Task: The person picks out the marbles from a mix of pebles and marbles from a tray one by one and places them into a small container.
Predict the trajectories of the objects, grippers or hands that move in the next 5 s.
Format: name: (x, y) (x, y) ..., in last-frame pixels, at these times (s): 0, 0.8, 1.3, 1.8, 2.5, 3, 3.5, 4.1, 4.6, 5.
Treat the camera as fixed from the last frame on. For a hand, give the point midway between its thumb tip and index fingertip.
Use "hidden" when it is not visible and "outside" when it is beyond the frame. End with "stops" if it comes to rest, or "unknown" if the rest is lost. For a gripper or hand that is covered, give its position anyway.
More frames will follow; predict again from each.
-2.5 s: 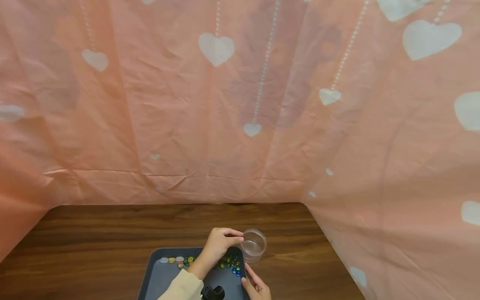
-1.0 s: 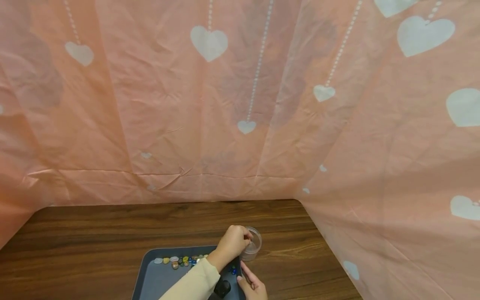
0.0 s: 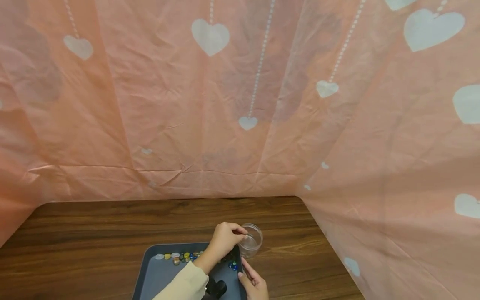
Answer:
blue glass marble: (235, 269) (235, 269) (235, 269) (236, 271) (230, 243) (238, 232) (248, 224) (252, 230) (251, 234) (253, 251)
left hand: (251, 236) (240, 262) (240, 267) (241, 269) (236, 242) (242, 230) (253, 224) (257, 231) (256, 235) (257, 237)

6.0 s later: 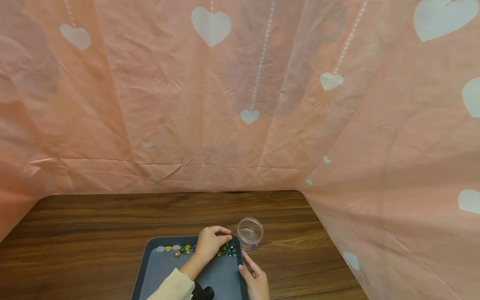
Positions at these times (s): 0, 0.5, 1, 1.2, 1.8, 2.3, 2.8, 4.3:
blue-green glass marble: (230, 255) (230, 255) (231, 254) (231, 255) (234, 253) (233, 235) (241, 226) (251, 231)
green glass marble: (234, 255) (234, 255) (234, 255) (235, 260) (237, 271) (238, 283) (240, 296) hidden
left hand: (237, 235) (236, 250) (236, 255) (237, 257) (239, 253) (238, 235) (246, 226) (256, 231)

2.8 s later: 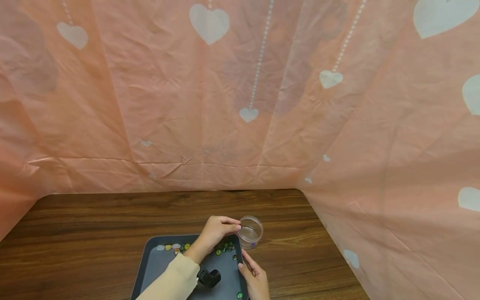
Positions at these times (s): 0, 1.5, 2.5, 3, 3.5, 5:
blue-green glass marble: (241, 225) (250, 230) hidden hidden hidden hidden
dark glass marble: (235, 257) (235, 257) (235, 257) (235, 257) (236, 260) (245, 227)
left hand: (245, 225) (255, 230) (239, 245) (240, 256) (242, 260) (249, 226)

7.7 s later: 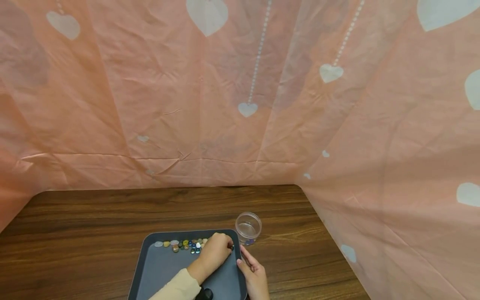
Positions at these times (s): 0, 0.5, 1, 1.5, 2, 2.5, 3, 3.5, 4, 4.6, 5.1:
dark glass marble: (233, 247) (234, 250) (233, 235) (240, 220) (247, 223) (248, 226) hidden hidden hidden hidden hidden
left hand: (237, 248) (239, 251) (238, 236) (244, 220) (251, 224) (252, 226) (240, 222) (204, 229) (197, 242) (196, 252) (198, 246)

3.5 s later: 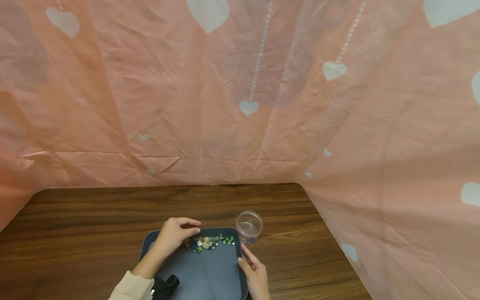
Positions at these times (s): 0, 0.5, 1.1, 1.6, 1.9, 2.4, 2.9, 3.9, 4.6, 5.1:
dark blue glass marble: (189, 250) (189, 250) (192, 250) (195, 244) (200, 231) (226, 212) (246, 215) hidden hidden hidden
left hand: (205, 228) (198, 241) (197, 251) (199, 245) (204, 230) (229, 212) (250, 215) (247, 222) (216, 231) (203, 241)

